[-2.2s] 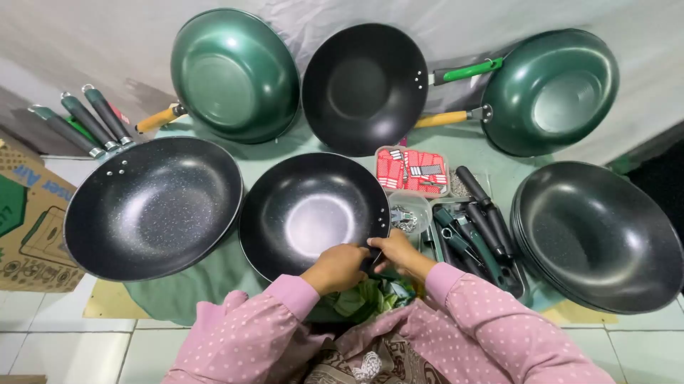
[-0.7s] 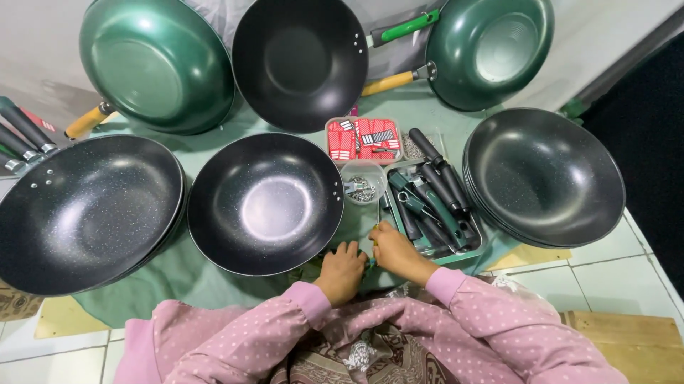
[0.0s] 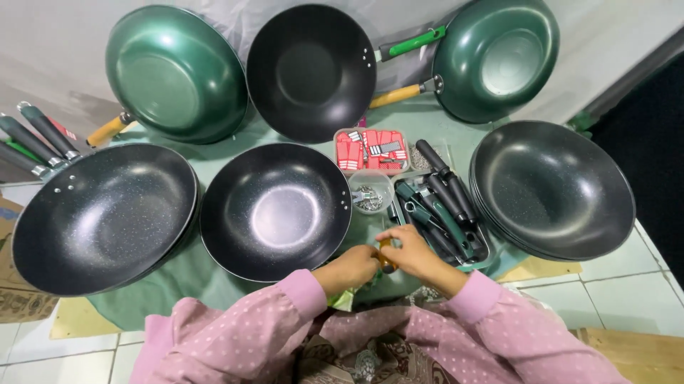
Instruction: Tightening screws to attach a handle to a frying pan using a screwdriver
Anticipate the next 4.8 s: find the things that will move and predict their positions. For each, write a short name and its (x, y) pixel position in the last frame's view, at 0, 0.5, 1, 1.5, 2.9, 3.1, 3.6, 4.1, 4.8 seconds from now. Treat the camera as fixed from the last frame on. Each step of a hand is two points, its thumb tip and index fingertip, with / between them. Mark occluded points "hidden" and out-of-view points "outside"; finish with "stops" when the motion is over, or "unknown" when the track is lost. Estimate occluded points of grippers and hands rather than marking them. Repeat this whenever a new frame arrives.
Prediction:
yellow-handled screwdriver: (385, 247) (354, 207) (305, 199) stops
left hand: (381, 265)/(384, 262) (356, 223)/(364, 226) (288, 209)/(289, 199) (284, 209)/(289, 198) (288, 207)/(283, 198) (288, 209)/(283, 194) (291, 211)/(284, 199) (292, 213)/(286, 202) (291, 211)/(287, 196)
right hand: (383, 253)/(377, 240) (363, 233)/(360, 201) (361, 190)/(358, 183) (355, 191)/(355, 194) (353, 190)/(353, 194) (352, 191)/(352, 194) (347, 192)/(350, 191) stops

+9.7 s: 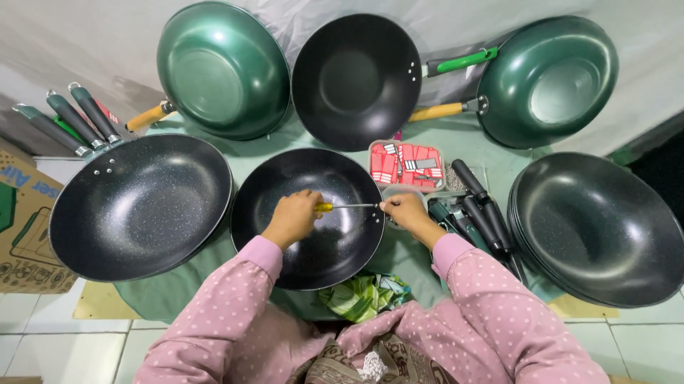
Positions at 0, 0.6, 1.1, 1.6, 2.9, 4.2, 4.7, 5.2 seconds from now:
right hand: (380, 206)/(379, 205) (380, 206)/(382, 207) (380, 206)/(382, 207) (381, 206)/(383, 208) (380, 207)/(384, 207) (383, 206)/(386, 209) (391, 208)/(392, 208) (401, 202)/(400, 200)

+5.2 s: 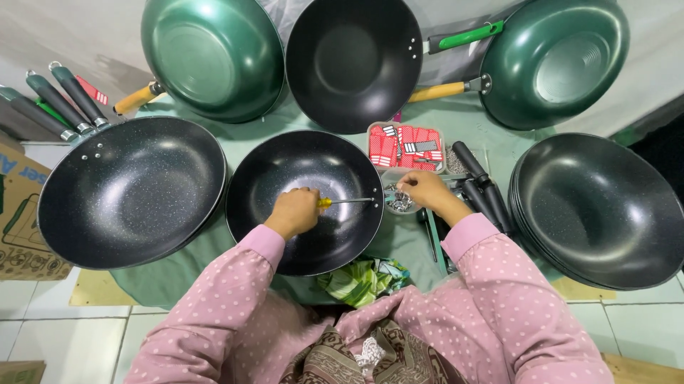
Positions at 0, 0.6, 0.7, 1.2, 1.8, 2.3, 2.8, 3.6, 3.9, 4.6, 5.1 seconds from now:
right hand: (400, 186)/(399, 184) (394, 193)/(392, 193) (393, 194)/(389, 193) (382, 202)/(383, 184) stops

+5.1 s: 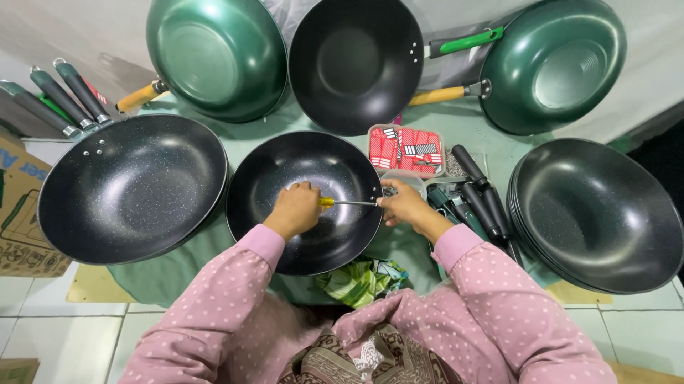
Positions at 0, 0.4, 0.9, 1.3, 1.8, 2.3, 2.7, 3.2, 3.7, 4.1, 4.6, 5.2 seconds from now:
yellow-handled screwdriver: (335, 202) (335, 202) (335, 203) (335, 204) (336, 205) (337, 208) (337, 212) (337, 212) (337, 215) (337, 213) (335, 210) (335, 207)
left hand: (318, 209)/(315, 198) (323, 210)/(317, 197) (324, 212)/(318, 197) (321, 212)/(318, 199) (322, 219)/(319, 200) (325, 223)/(318, 209) (325, 227)/(320, 216) (325, 228)/(319, 221) (326, 228)/(321, 219) (325, 227)/(320, 216) (322, 221)/(321, 209) (323, 214)/(319, 208)
right hand: (378, 200)/(382, 184) (378, 200)/(382, 184) (378, 200)/(382, 184) (378, 200)/(383, 183) (377, 201)/(382, 183) (378, 203)/(383, 183) (382, 207)/(383, 185) (382, 207)/(383, 187) (382, 214)/(383, 191) (385, 219)/(386, 191) (389, 211)/(387, 188) (388, 207)/(387, 188)

